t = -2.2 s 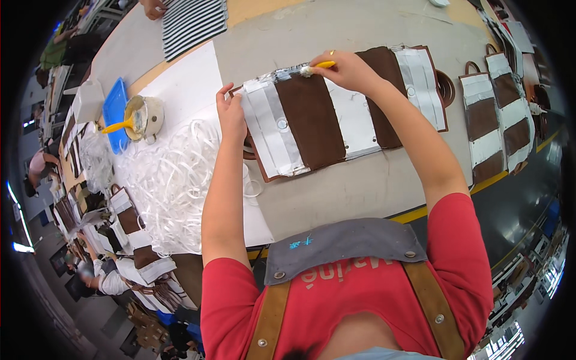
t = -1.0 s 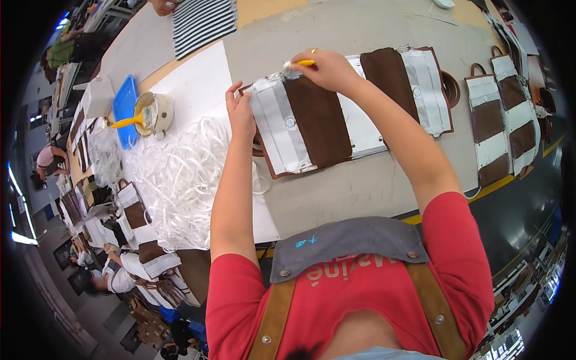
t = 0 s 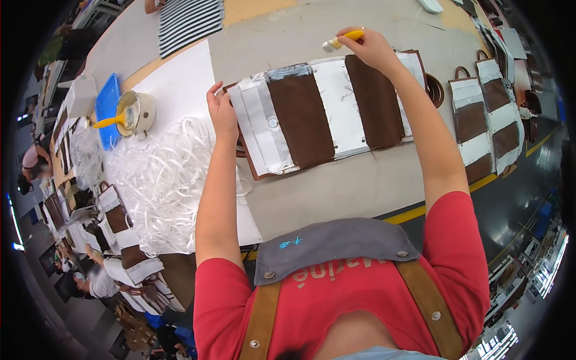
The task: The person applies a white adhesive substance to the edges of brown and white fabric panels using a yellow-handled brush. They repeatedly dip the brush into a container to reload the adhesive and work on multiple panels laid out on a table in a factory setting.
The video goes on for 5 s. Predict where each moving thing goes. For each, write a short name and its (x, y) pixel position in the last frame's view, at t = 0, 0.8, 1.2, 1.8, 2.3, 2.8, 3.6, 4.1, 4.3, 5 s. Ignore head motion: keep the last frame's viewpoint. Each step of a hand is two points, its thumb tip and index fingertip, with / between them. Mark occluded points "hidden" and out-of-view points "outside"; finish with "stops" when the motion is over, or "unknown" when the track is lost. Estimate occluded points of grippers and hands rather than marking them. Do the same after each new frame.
yellow-handled glue brush: (343, 40) (343, 55) (324, 51) (364, 37) (359, 49) (384, 45) (365, 46) (380, 39) (387, 47) (400, 38)
left hand: (227, 96)/(222, 84) (230, 103)/(218, 91) (229, 104)/(218, 91) (234, 105)/(227, 89) (298, 125)/(293, 119) (357, 101)/(355, 82) (349, 100)/(349, 82) stops
right hand: (335, 39)/(334, 36) (337, 57)/(338, 54) (324, 50)/(324, 48) (357, 38)/(361, 40) (355, 41)/(359, 43) (383, 41)/(382, 40) (360, 47)/(361, 48) (372, 37)/(375, 39) (384, 42)/(386, 41) (396, 39)/(396, 38)

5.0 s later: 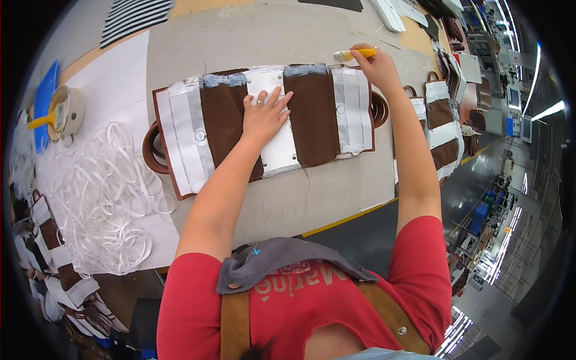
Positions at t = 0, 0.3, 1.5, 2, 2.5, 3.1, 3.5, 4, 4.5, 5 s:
yellow-handled glue brush: (356, 54) (364, 57) (374, 83) (372, 85) stops
right hand: (351, 54)/(351, 53) (361, 55)/(360, 52) (349, 85)/(362, 78) (344, 90)/(359, 79) stops

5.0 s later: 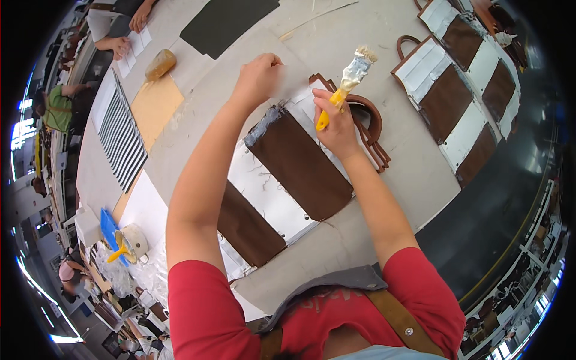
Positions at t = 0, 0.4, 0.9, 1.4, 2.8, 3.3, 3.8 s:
yellow-handled glue brush: (344, 90) (346, 90) (353, 81) (304, 71) (274, 80) (252, 109) (201, 167)
left hand: (287, 70)/(286, 69) (308, 81)/(304, 79) (279, 79)/(280, 80) (326, 159)/(326, 138) (314, 201)/(307, 180) (292, 245)/(283, 231) (256, 256)/(243, 247)
right hand: (318, 112)/(318, 98) (318, 111)/(319, 98) (338, 97)/(329, 82) (299, 75)/(301, 68) (272, 87)/(272, 82) (248, 121)/(251, 114) (202, 170)/(200, 161)

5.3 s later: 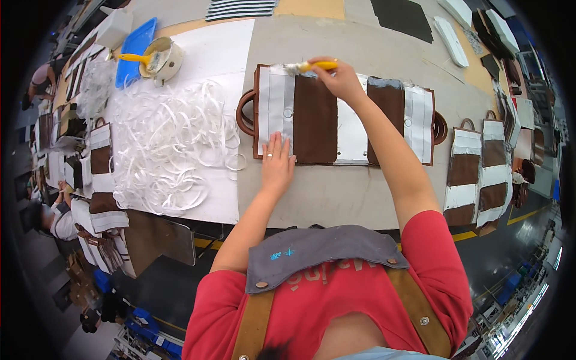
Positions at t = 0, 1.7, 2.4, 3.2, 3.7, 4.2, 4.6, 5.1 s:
yellow-handled glue brush: (311, 67) (323, 138) (293, 118) (292, 120) (298, 120) (299, 133) (292, 132) (287, 131)
left hand: (293, 156)/(288, 138) (268, 156)/(266, 153) (267, 160)/(269, 157) (265, 158)/(264, 157) (272, 151)/(267, 154) (268, 150)/(269, 151) (267, 150)/(271, 150) (270, 147)/(274, 151)
right hand: (320, 63)/(319, 59) (329, 142)/(322, 135) (287, 143)/(279, 133) (285, 143)/(278, 134) (286, 146)/(281, 134) (287, 159)/(284, 149) (279, 156)/(278, 145) (277, 156)/(273, 146)

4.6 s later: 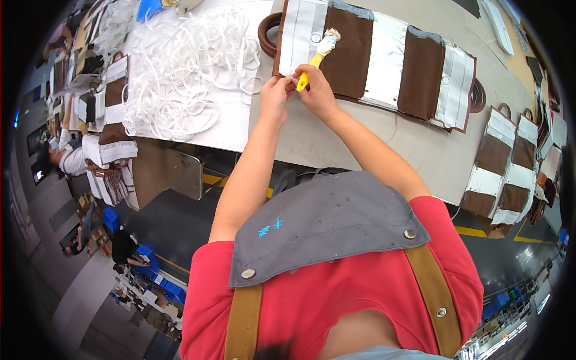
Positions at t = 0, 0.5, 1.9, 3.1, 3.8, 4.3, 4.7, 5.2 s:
yellow-handled glue brush: (317, 60) (311, 57) (342, 59) (311, 63) (310, 60) (320, 63) (319, 60) (314, 61)
right hand: (300, 84)/(299, 71) (297, 83)/(294, 71) (344, 82)/(328, 68) (304, 87)/(297, 75) (296, 83)/(297, 69) (300, 84)/(304, 73) (299, 82)/(304, 69) (297, 83)/(300, 74)

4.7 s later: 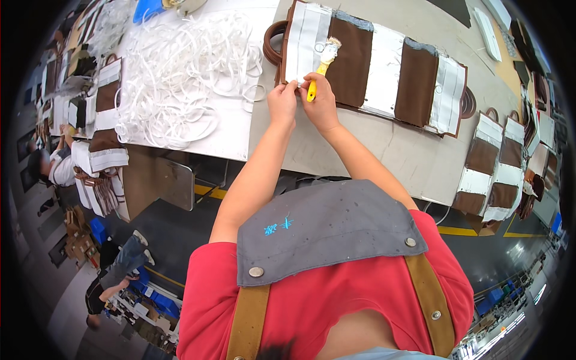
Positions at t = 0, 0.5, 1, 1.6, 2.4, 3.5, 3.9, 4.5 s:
yellow-handled glue brush: (322, 69) (318, 70) (342, 74) (345, 83) (322, 85) (335, 76) (329, 86) (341, 75)
right hand: (302, 90)/(308, 78) (300, 91)/(304, 83) (318, 95)/(324, 86) (343, 86)/(342, 75) (324, 87)/(322, 83) (330, 77)/(330, 75) (321, 87)/(321, 84) (337, 79)/(338, 78)

